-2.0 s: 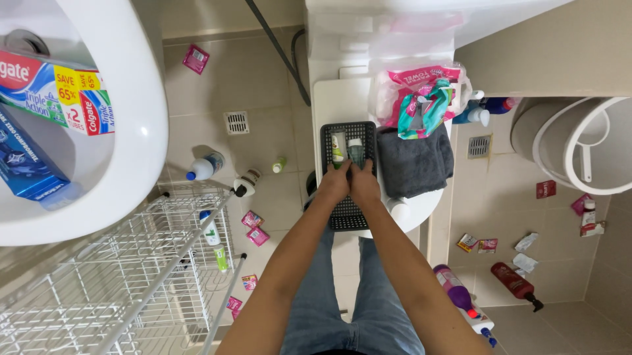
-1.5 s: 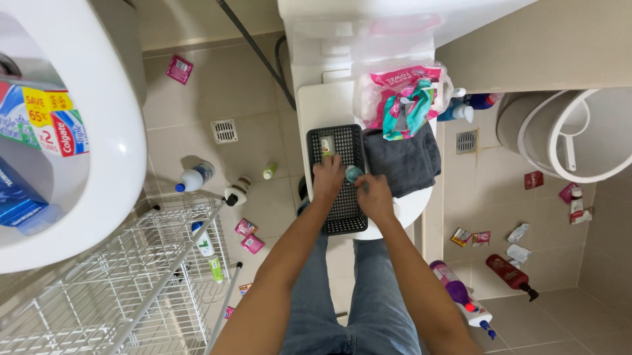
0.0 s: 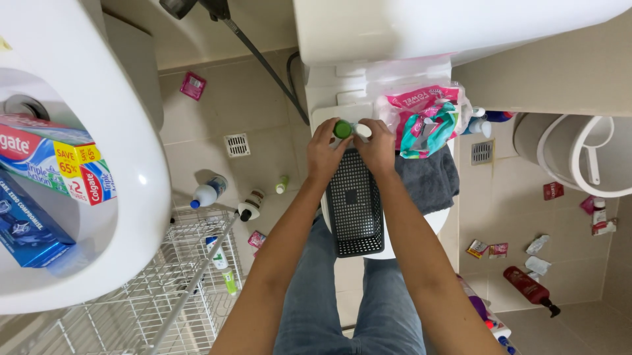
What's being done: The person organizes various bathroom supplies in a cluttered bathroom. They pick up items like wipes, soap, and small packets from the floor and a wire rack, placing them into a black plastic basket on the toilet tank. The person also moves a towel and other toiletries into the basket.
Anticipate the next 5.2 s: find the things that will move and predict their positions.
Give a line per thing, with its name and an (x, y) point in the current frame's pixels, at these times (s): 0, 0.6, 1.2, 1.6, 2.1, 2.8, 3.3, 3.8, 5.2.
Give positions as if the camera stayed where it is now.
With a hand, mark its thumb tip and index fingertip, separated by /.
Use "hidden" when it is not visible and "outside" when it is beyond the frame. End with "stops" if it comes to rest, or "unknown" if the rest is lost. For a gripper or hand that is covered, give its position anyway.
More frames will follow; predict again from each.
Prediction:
small teal bottle with white cap: (360, 131) (359, 134) (347, 130) (347, 130) (347, 130) (347, 130) (347, 130) (347, 130) hidden
left hand: (352, 135)/(337, 116) (350, 140)/(337, 120) (350, 145)/(333, 119) (343, 175)/(322, 160) (325, 235)/(306, 229) (258, 347)/(242, 351) outside outside (289, 303)/(289, 302)
right hand: (356, 136)/(359, 122) (354, 142)/(361, 122) (369, 176)/(379, 159) (406, 193)/(408, 174) (406, 194)/(402, 177) (328, 276)/(319, 270) outside outside (277, 308)/(270, 307)

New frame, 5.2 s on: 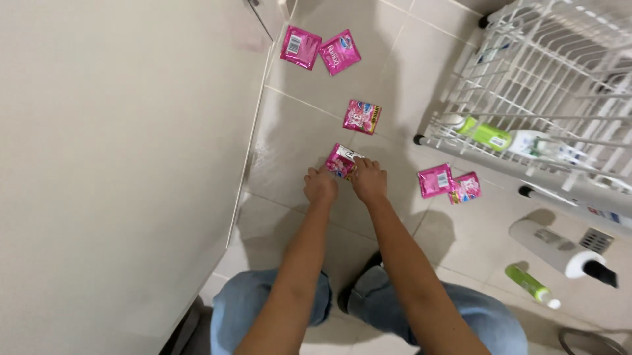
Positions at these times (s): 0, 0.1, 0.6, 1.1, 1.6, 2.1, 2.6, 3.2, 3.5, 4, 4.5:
pink sachet with white strip: (342, 161) (341, 163) (343, 162) (365, 136) (365, 137) hidden hidden hidden hidden hidden (336, 131)
pink 3X sachet with yellow edge: (361, 116) (361, 116) (361, 116) (361, 116) (371, 120) (366, 122) (367, 126) (354, 129) (351, 128) (344, 130) (329, 121)
left hand: (331, 181)/(324, 173) (331, 182)/(324, 175) (333, 170)/(331, 169) (351, 133)/(345, 123) (361, 136)/(351, 130) (360, 134)/(353, 131) (363, 135)/(351, 133) (353, 130)/(348, 118) (347, 132)/(344, 128) (338, 135)/(335, 133) (325, 128)/(320, 128)
right hand: (352, 175)/(355, 159) (347, 175)/(351, 158) (342, 169)/(348, 147) (379, 130)/(376, 133) (371, 127)/(382, 129) (363, 128)/(375, 126) (371, 128)/(383, 124) (360, 129)/(361, 123) (357, 125)/(360, 115) (361, 122)/(362, 113) (359, 107)/(352, 80)

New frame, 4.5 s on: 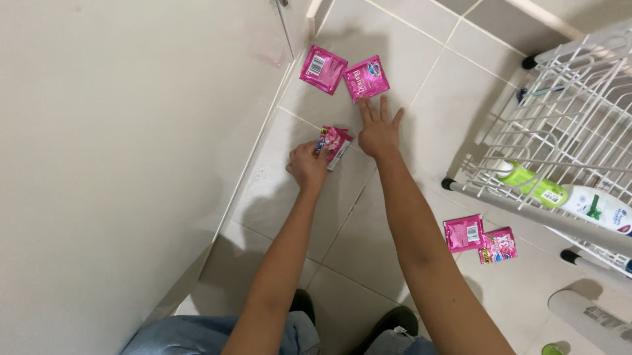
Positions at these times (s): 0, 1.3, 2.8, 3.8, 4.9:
pink 3X sachet with yellow edge: (333, 142) (323, 147) (304, 138) hidden hidden
pink Downy sachet: (365, 79) (361, 129) (308, 153) hidden hidden
pink sachet with barcode: (323, 69) (323, 69) (332, 96) (615, 316) hidden
left hand: (327, 149)/(322, 148) (320, 150)/(317, 154) (307, 153)/(305, 156) (411, 222)/(403, 221) unknown
right hand: (367, 129)/(361, 99) (355, 148)/(374, 122) (337, 133)/(338, 107) (434, 241)/(441, 241) unknown

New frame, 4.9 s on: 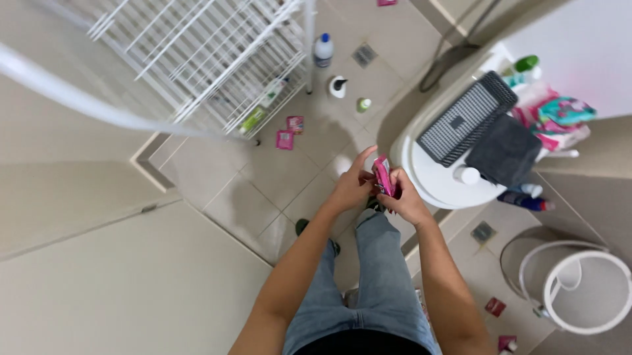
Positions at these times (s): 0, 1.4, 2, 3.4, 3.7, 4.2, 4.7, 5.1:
pink sachet with barcode: (382, 177) (495, 119) (498, 119) (494, 116) (494, 116) (493, 115) (485, 109) (501, 101)
left hand: (372, 185)/(375, 148) (490, 113)/(496, 110) (492, 113)/(499, 110) (488, 111)/(495, 107) (488, 111)/(495, 108) (487, 112)/(493, 108) (481, 107)/(483, 103) (502, 96)/(503, 92)
right hand: (375, 197)/(391, 186) (478, 149)/(512, 153) (481, 146)/(512, 155) (478, 148)/(508, 154) (478, 148)/(509, 155) (483, 146)/(519, 152) (509, 132)/(523, 133) (480, 115)/(489, 109)

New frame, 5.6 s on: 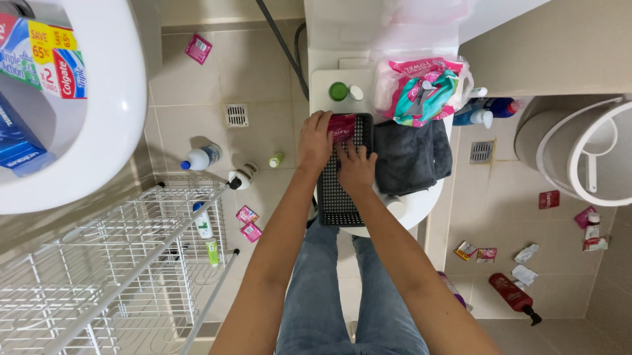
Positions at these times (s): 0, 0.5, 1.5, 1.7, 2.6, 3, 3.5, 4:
pink patterned 3X sachet: (246, 215) (246, 215) (246, 215) (246, 215) (246, 215) (246, 215) (239, 217) (262, 216)
left hand: (330, 131)/(331, 111) (317, 149)/(313, 122) (264, 289)/(247, 281) (254, 310)/(238, 302) (246, 299)/(232, 295) (258, 249)/(248, 249) (254, 236)/(248, 242) (244, 244)/(242, 244)
right hand: (343, 168)/(340, 146) (338, 160)/(341, 143) (296, 270)/(304, 266) (284, 288)/(292, 284) (270, 271)/(272, 264) (256, 233)/(253, 224) (245, 225)/(237, 218) (262, 217)/(250, 208)

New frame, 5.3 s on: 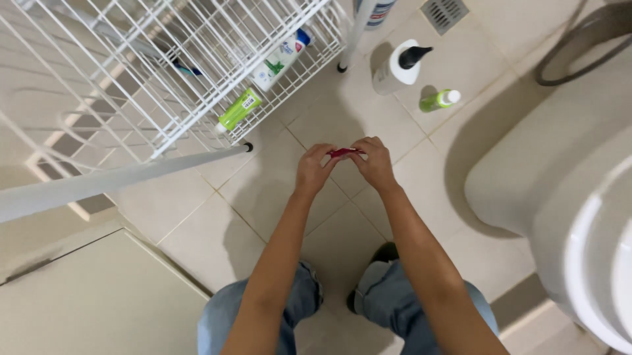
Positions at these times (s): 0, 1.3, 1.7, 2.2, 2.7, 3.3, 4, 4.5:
pink sachet with barcode: (342, 153) outside outside outside outside outside outside outside
pink patterned 3X sachet: (348, 151) hidden hidden hidden outside outside outside hidden
left hand: (340, 157)/(336, 146) outside outside outside outside outside outside outside
right hand: (349, 153)/(351, 150) outside outside outside outside outside outside outside

